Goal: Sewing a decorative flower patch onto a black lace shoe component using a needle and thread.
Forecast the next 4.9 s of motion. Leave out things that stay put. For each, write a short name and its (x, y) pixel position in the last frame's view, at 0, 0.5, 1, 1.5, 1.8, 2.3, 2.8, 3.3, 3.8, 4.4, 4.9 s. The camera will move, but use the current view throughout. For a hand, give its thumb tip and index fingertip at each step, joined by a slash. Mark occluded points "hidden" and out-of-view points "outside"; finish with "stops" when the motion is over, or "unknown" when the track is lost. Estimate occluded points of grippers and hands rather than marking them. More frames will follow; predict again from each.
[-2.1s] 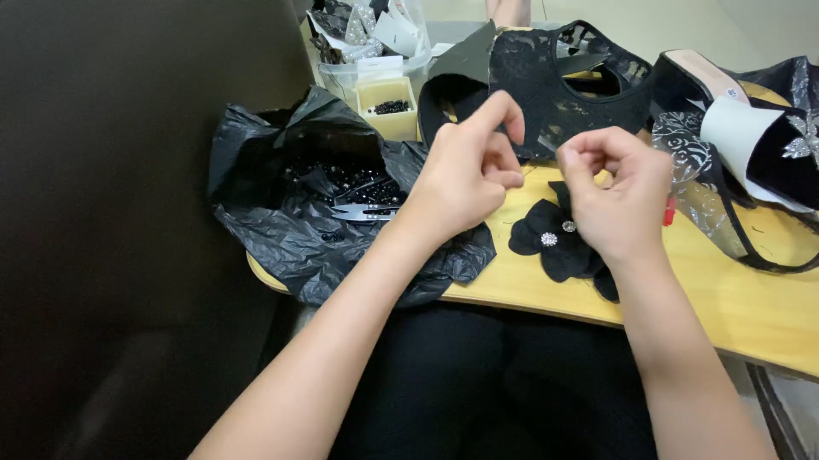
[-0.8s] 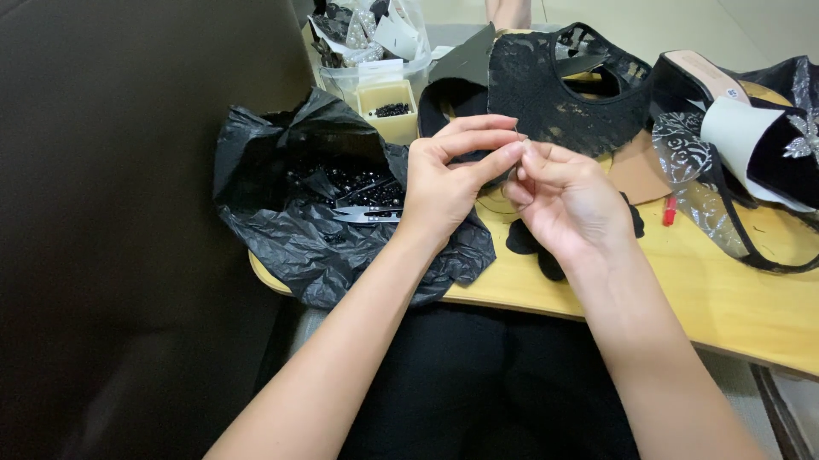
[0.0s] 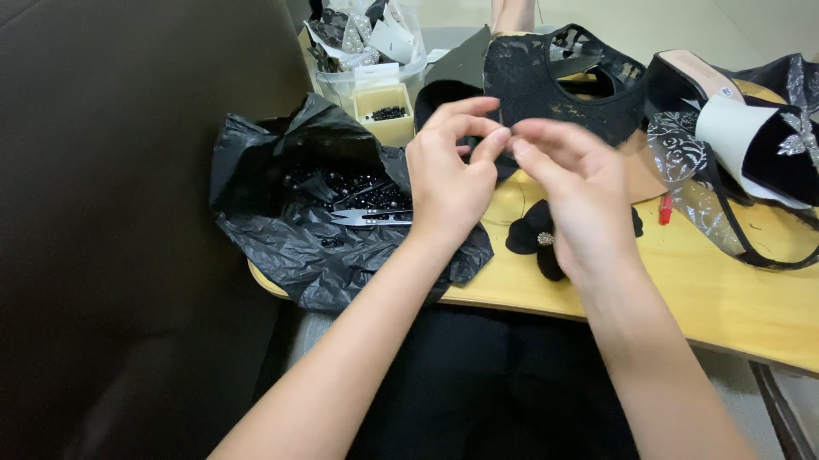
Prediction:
sewing needle with black thread: (508, 132) (534, 157) (646, 119) (522, 149) (503, 161) (510, 165) stops
left hand: (502, 133)/(504, 134) (520, 169)/(510, 184) (418, 158)/(429, 145) (446, 167)/(460, 161) (494, 159)/(485, 167) (490, 177)/(476, 184) (484, 171)/(474, 184) (501, 187)/(491, 167) (490, 180)/(483, 185) stops
right hand: (513, 143)/(517, 126) (540, 142)/(543, 140) (651, 103)/(653, 120) (526, 148)/(535, 138) (500, 168)/(508, 163) (507, 184)/(502, 183) stops

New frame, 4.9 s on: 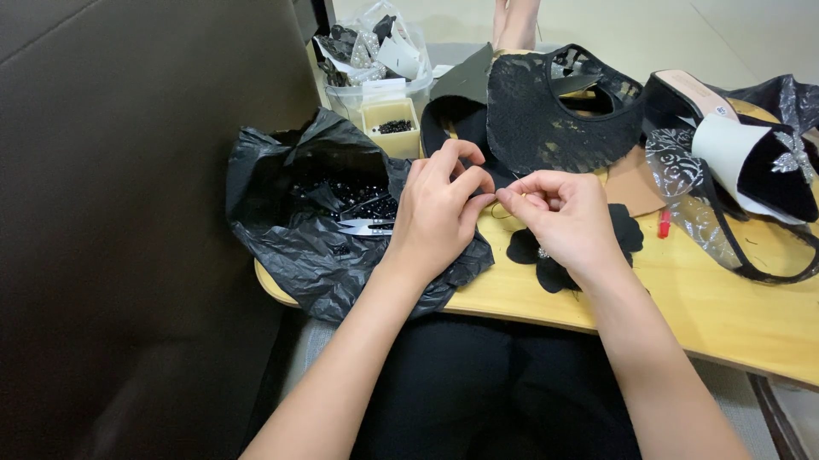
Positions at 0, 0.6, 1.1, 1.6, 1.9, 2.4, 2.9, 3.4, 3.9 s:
sewing needle with black thread: (514, 178) (514, 177) (499, 193) (505, 196) (506, 202) (535, 149) (510, 157) (535, 129) (502, 155)
left hand: (490, 193)/(484, 195) (484, 188)/(478, 193) (483, 190)/(475, 194) (486, 192)/(479, 197) (486, 193)/(478, 198) (431, 152)/(433, 160) (517, 217)/(476, 138) (465, 180)/(475, 155) (430, 160)/(445, 150)
right hand: (510, 199)/(504, 198) (507, 198)/(505, 199) (498, 206)/(496, 207) (500, 217)/(497, 219) (500, 222)/(501, 223) (535, 154)/(530, 156) (511, 158)/(496, 159) (525, 144)/(509, 140) (512, 167)/(495, 174)

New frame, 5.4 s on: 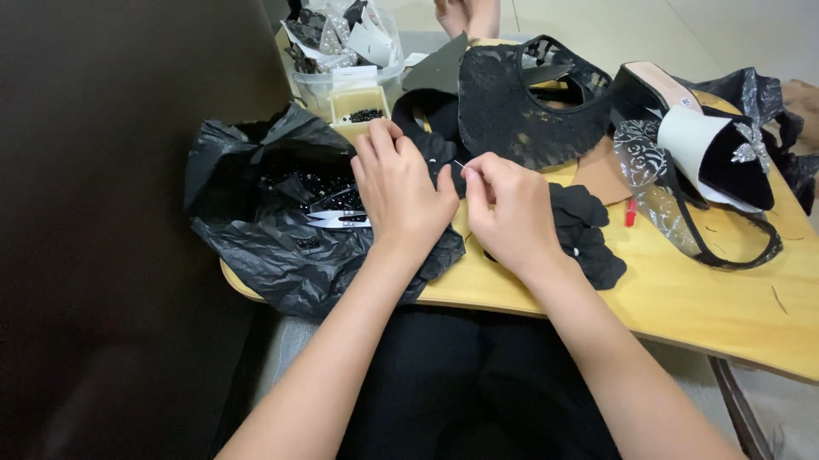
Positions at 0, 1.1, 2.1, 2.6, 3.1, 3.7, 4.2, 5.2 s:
sewing needle with black thread: (461, 165) (372, 144) (390, 163) (581, 122) (663, 120) (655, 128) (673, 126) (590, 140)
black flower patch with rhinestone center: (503, 250) (503, 250) (503, 250) (503, 250) (503, 250) (505, 187) (500, 203) (492, 228)
left hand: (444, 174)/(409, 156) (429, 160)/(432, 163) (574, 216)/(553, 212) (501, 146)/(504, 154) (389, 147)/(418, 99) (488, 166)/(483, 174) (547, 250)/(525, 210) (448, 109)/(459, 131)
right hand: (471, 174)/(460, 178) (387, 137)/(365, 138) (394, 167)/(393, 179) (586, 133)/(567, 134) (672, 130)/(659, 137) (653, 137)/(655, 151) (677, 135)/(683, 148) (580, 155)/(589, 153)

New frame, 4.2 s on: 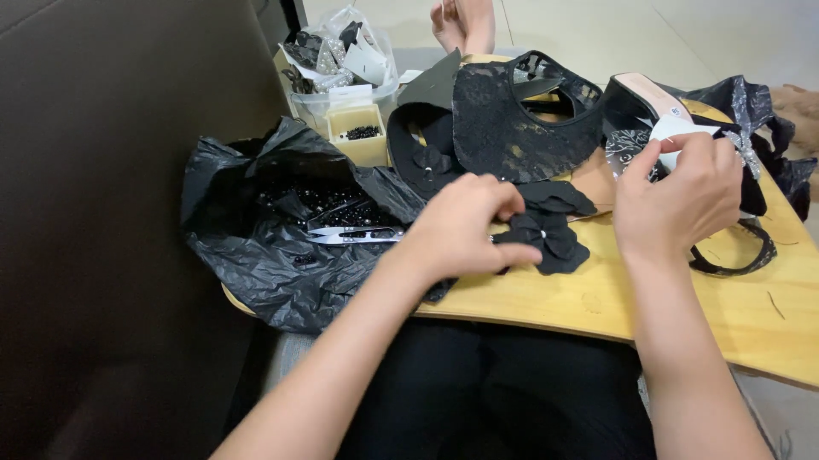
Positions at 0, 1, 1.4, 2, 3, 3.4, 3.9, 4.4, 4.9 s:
sewing needle with black thread: (658, 137) (577, 152) (565, 180) (573, 181) (596, 142) (588, 149) (566, 153) hidden hidden
black flower patch with rhinestone center: (489, 215) (484, 239) (502, 245) (480, 238) (480, 194) (480, 198) (495, 205) (490, 185) (482, 179)
bunch of black fabric flowers: (545, 225) (545, 225) (545, 225) (545, 225) (545, 225) (545, 225) (545, 225) (547, 224) (573, 168)
left hand: (539, 260)/(516, 222) (437, 127)/(449, 147) (521, 273)/(512, 266) (491, 265)/(483, 235) (510, 210)/(491, 196) (503, 224)/(492, 194) (514, 214)/(500, 195) (502, 169)/(479, 184) (478, 189)/(491, 157)
right hand: (661, 145)/(668, 157) (569, 166)/(578, 165) (548, 182)/(550, 176) (552, 179)/(551, 170) (590, 141)/(591, 154) (594, 127)/(581, 152) (564, 137)/(561, 149) (532, 254)/(546, 173) (568, 199)/(578, 178)

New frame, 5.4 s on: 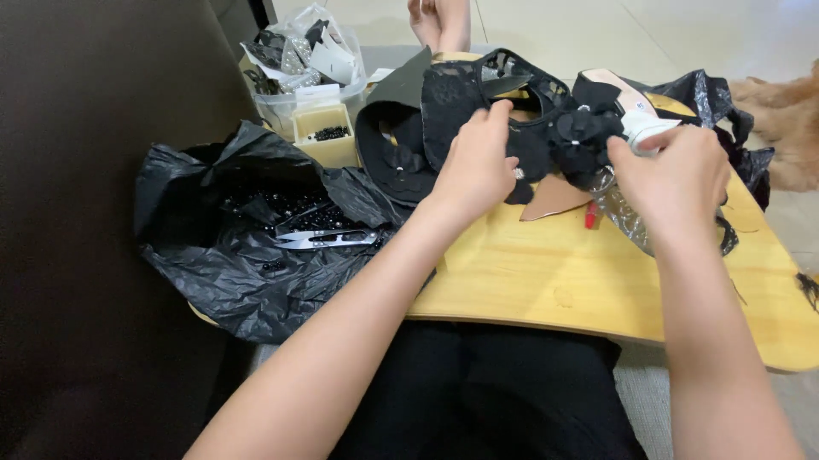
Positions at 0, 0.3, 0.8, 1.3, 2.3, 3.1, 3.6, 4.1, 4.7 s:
sewing needle with black thread: hidden hidden hidden hidden (517, 165) (525, 150) (450, 115) (466, 134) (457, 145)
black flower patch with rhinestone center: (521, 174) (544, 172) (568, 172) (522, 191) (507, 188) (509, 190) hidden hidden hidden
bunch of black fabric flowers: (584, 130) (582, 147) stops
small black flower patch: (401, 166) (401, 166) (401, 166) (401, 166) (471, 162) (470, 166) (449, 171) (454, 162) hidden
left hand: (512, 162)/(511, 118) (529, 189)/(548, 165) (554, 173)/(585, 110) (511, 143)/(499, 151) (455, 179)/(457, 159) (454, 183)/(456, 172) (453, 182)/(452, 176) (433, 145)/(441, 140) (424, 171)/(398, 157)
right hand: (615, 142)/(635, 152) (657, 162)/(658, 161) (586, 214)/(587, 216) (531, 231)/(505, 259) (527, 173)/(524, 178) (537, 164)/(529, 170) (459, 128)/(444, 136) (480, 146)/(465, 149) (469, 154)/(459, 153)

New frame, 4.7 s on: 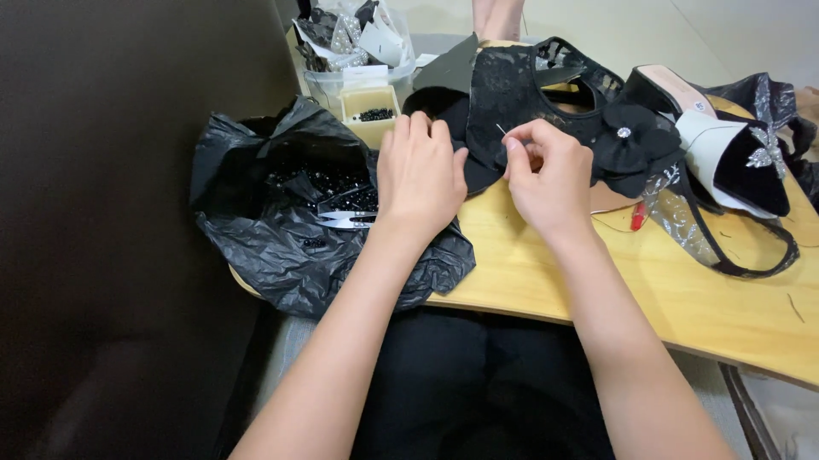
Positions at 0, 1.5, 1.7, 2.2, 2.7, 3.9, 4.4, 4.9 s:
sewing needle with black thread: (502, 130) (522, 126) (498, 132) (498, 143) (507, 141) (507, 150) (515, 161) (515, 162)
small black flower patch: hidden (483, 164) (479, 165) (479, 183) (479, 178) (481, 183) stops
left hand: (465, 155)/(439, 140) (487, 144)/(473, 141) (493, 156)/(474, 147) (490, 177)/(471, 122) (489, 173)/(484, 133) (485, 175)/(486, 165) (493, 181)/(495, 172) (494, 180)/(496, 172)
right hand: (514, 140)/(503, 139) (505, 136)/(505, 140) (490, 139)/(484, 154) (487, 166)/(485, 170) (490, 161)/(492, 169) (501, 170)/(497, 172) (509, 184)/(504, 185) (508, 187)/(506, 186)

